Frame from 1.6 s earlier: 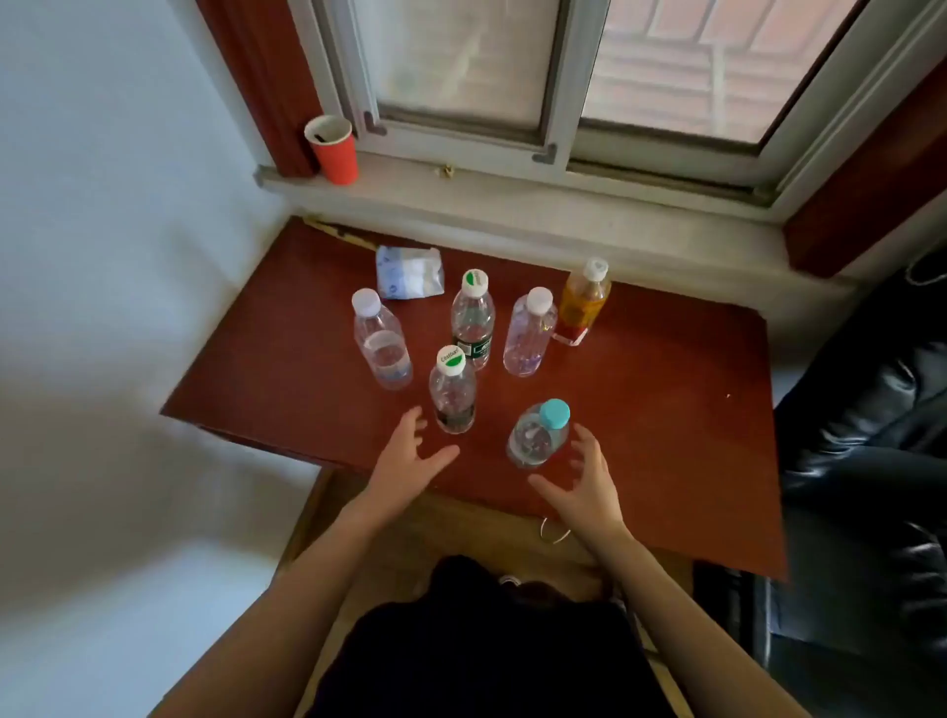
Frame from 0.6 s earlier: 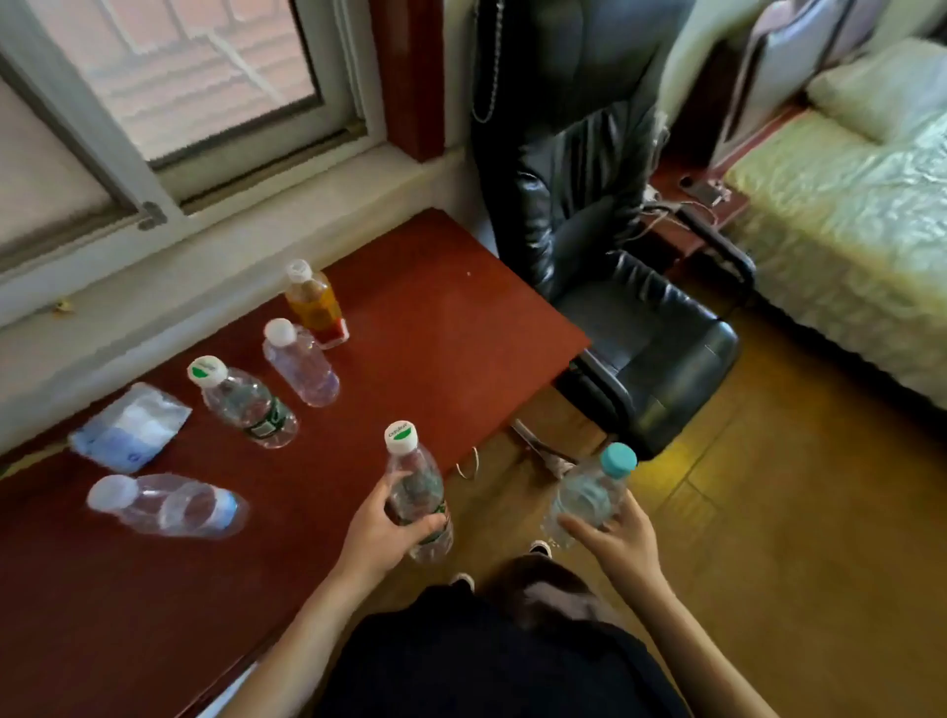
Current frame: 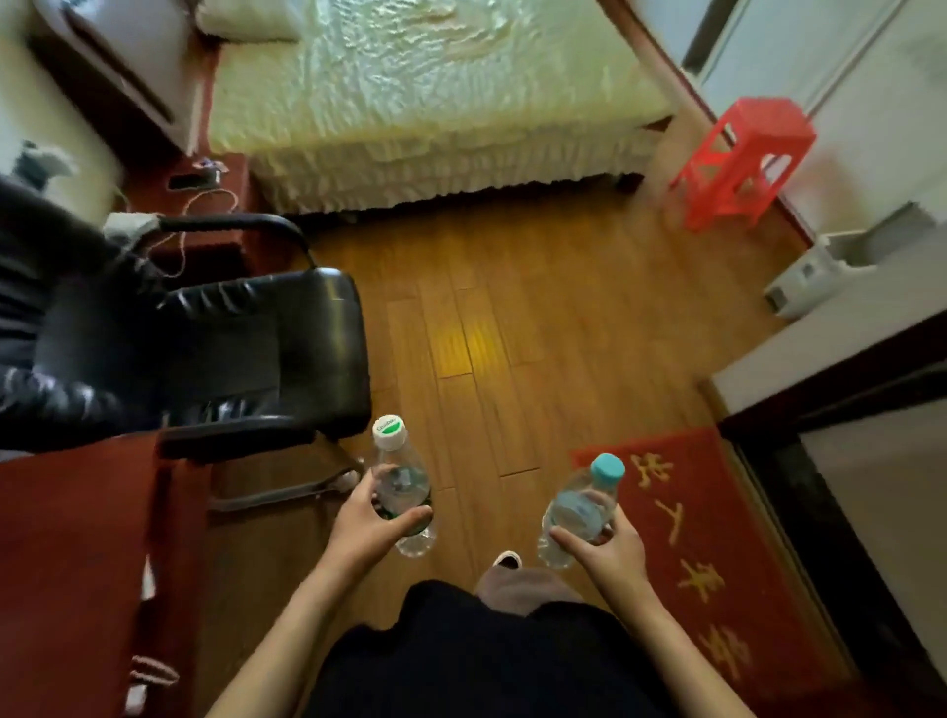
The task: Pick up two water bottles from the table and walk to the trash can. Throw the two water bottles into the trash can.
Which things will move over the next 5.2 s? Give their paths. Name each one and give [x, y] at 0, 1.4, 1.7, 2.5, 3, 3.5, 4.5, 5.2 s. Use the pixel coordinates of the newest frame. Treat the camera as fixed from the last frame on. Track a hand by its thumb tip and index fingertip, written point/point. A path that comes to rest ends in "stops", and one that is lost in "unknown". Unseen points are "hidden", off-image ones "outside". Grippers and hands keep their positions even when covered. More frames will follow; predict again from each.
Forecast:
green-label water bottle: [402, 489] [675, 121] [717, 73] [856, 19] [944, 68] [945, 164] [851, 276] hidden
teal-capped water bottle: [580, 512] [771, 187] [819, 117] [918, 87] outside outside [894, 272] [880, 244]
left hand: [431, 510]/[404, 469] [684, 134]/[676, 123] [724, 87]/[716, 73] [859, 25]/[853, 27] [937, 77]/[940, 73] [936, 165]/[942, 169] [846, 278]/[848, 275] [848, 236]/[856, 234]
right hand: [552, 538]/[573, 499] [751, 184]/[770, 185] [800, 116]/[818, 117] [904, 78]/[925, 92] outside outside [875, 265]/[891, 269] [865, 238]/[886, 245]

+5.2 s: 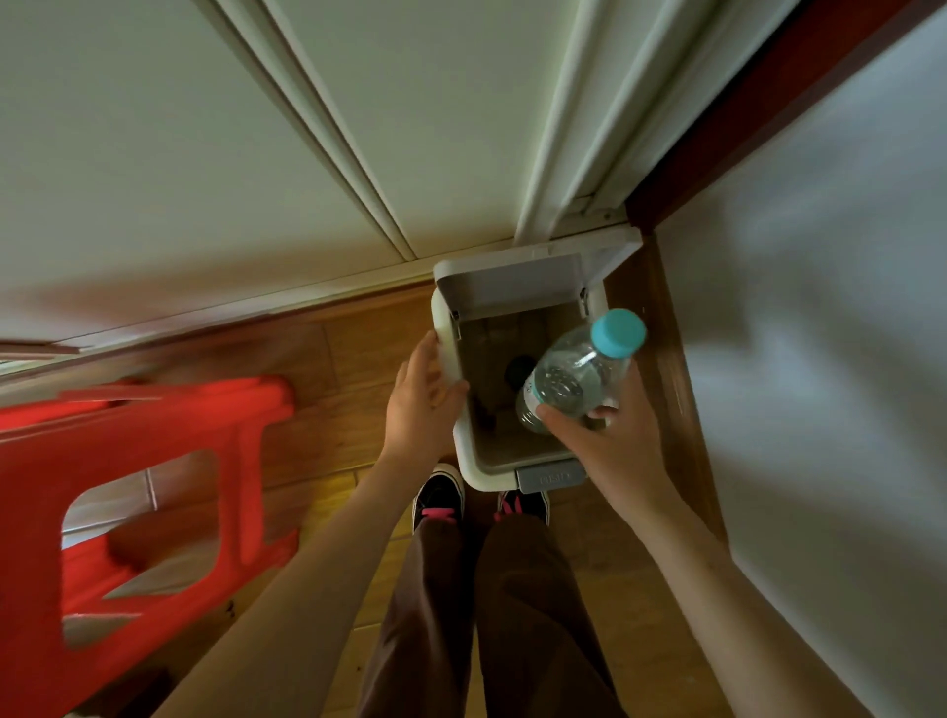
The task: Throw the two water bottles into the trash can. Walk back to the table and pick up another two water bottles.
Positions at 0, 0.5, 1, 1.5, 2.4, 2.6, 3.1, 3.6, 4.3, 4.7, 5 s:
teal-capped water bottle: [574, 375] [507, 372] hidden hidden hidden hidden hidden hidden hidden hidden hidden
right hand: [539, 417]/[575, 351] [489, 404]/[527, 349] [942, 663]/[785, 503] unknown

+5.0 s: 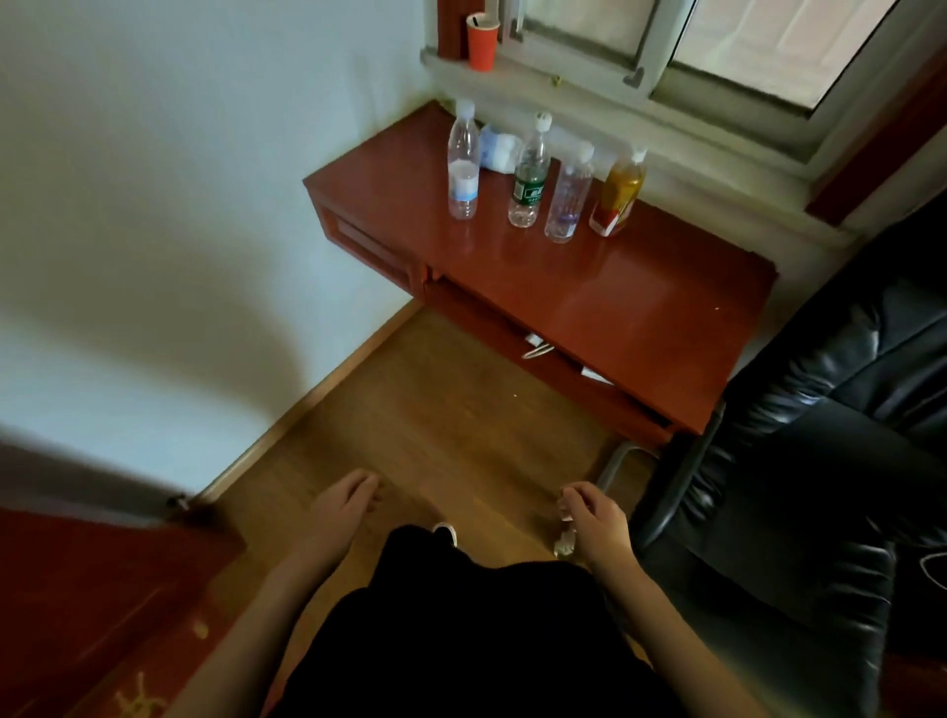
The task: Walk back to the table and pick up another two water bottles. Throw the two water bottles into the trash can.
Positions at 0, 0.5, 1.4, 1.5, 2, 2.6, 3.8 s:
green-label water bottle: [530, 175] [530, 175] [528, 173] [527, 167] [499, 190] [492, 365] outside
clear unlabeled bottle with white cap: [568, 195] [568, 195] [570, 194] [572, 190] [585, 225] [561, 486] outside
left hand: [374, 479]/[391, 489] [450, 323]/[461, 329] [544, 190]/[525, 172] [544, 186]/[527, 161] [513, 217]/[504, 187] [478, 397]/[504, 365] outside
right hand: [566, 489]/[554, 497] [569, 353]/[559, 356] [549, 202]/[575, 193] [551, 197]/[576, 188] [556, 233]/[589, 223] [524, 471]/[576, 479] outside

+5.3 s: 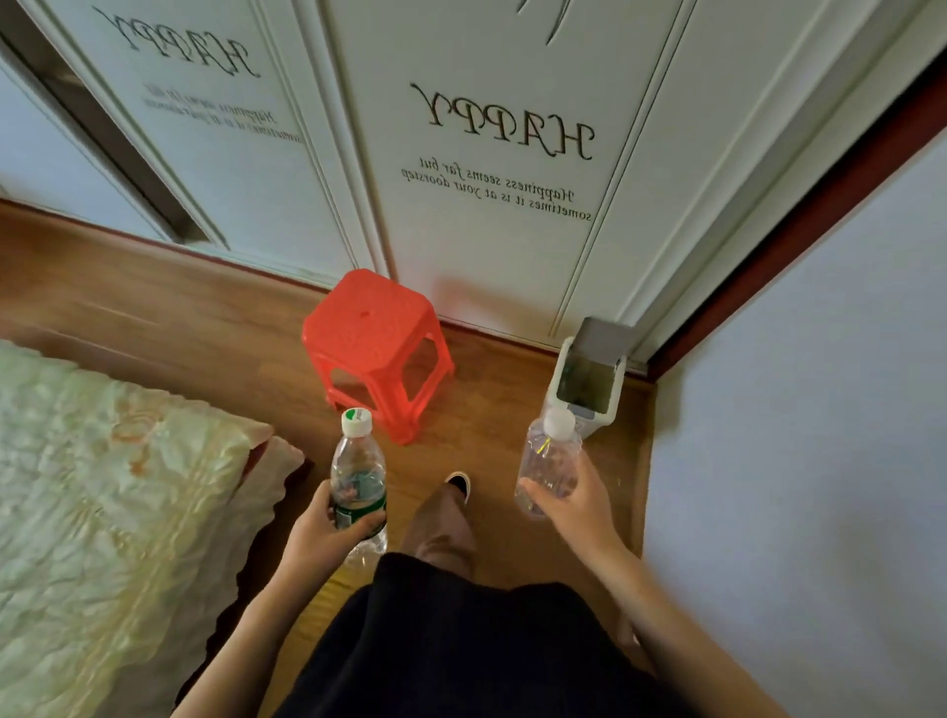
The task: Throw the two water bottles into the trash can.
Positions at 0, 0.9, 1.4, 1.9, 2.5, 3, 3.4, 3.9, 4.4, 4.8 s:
green-label water bottle: [358, 487] [562, 284] [608, 340] [592, 389] [588, 379] hidden hidden hidden hidden hidden
clear unlabeled bottle with white cap: [547, 463] [659, 350] [659, 370] [645, 411] [644, 400] [596, 382] [585, 384] [584, 392] [590, 385] [590, 385]
left hand: [385, 518]/[360, 484] [564, 308]/[556, 284] [603, 356]/[603, 341] [586, 403]/[584, 386] [588, 383]/[587, 374] [565, 356]/[561, 342] [563, 358]/[559, 357] [563, 359]/[559, 356] [563, 341]/[561, 343] [615, 237]/[610, 248]
right hand: [518, 480]/[549, 441] [639, 337]/[663, 346] [640, 358]/[659, 366] [627, 396]/[635, 411] [624, 387]/[636, 399] [583, 377]/[600, 381] [572, 380]/[589, 390] [573, 383]/[584, 399] [606, 361]/[614, 364] [690, 287]/[696, 297]

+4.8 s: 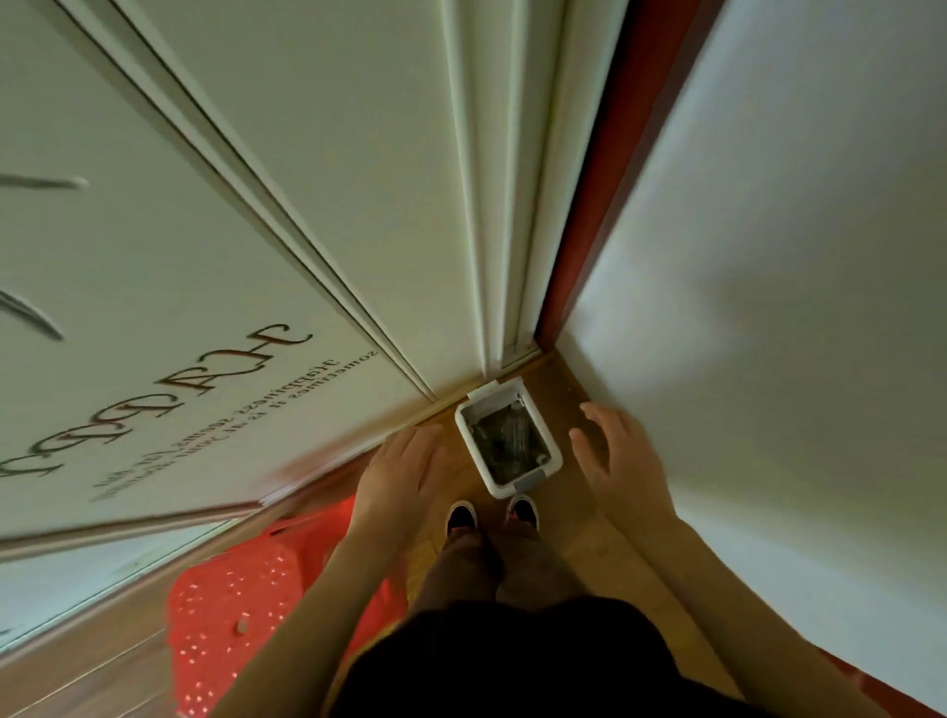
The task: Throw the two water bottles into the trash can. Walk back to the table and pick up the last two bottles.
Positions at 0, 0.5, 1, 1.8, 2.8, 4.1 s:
left hand: [440, 450]/[441, 436] [441, 488]/[448, 474] [456, 486]/[473, 473] outside outside unknown
right hand: [573, 431]/[580, 409] [627, 536]/[635, 515] outside outside outside unknown

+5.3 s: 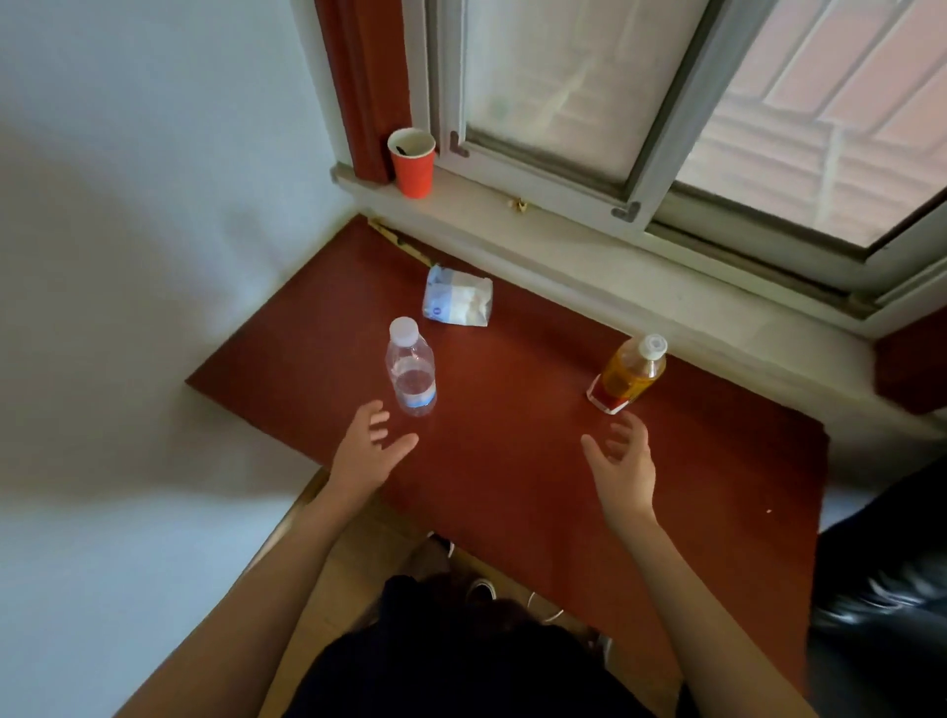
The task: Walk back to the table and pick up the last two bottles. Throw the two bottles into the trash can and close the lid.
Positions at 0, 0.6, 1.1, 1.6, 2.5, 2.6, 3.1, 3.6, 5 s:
water bottle with blue-white label: [411, 369] [419, 361] [513, 351] [592, 616] outside outside hidden hidden hidden
amber tea bottle: [626, 375] [633, 377] [679, 450] outside outside outside hidden hidden hidden
left hand: [417, 439]/[385, 406] [441, 383]/[427, 350] [511, 389]/[517, 353] [563, 686]/[598, 649] outside outside unknown
right hand: [584, 436]/[618, 416] [593, 376]/[639, 372] [626, 443]/[685, 436] outside outside outside unknown

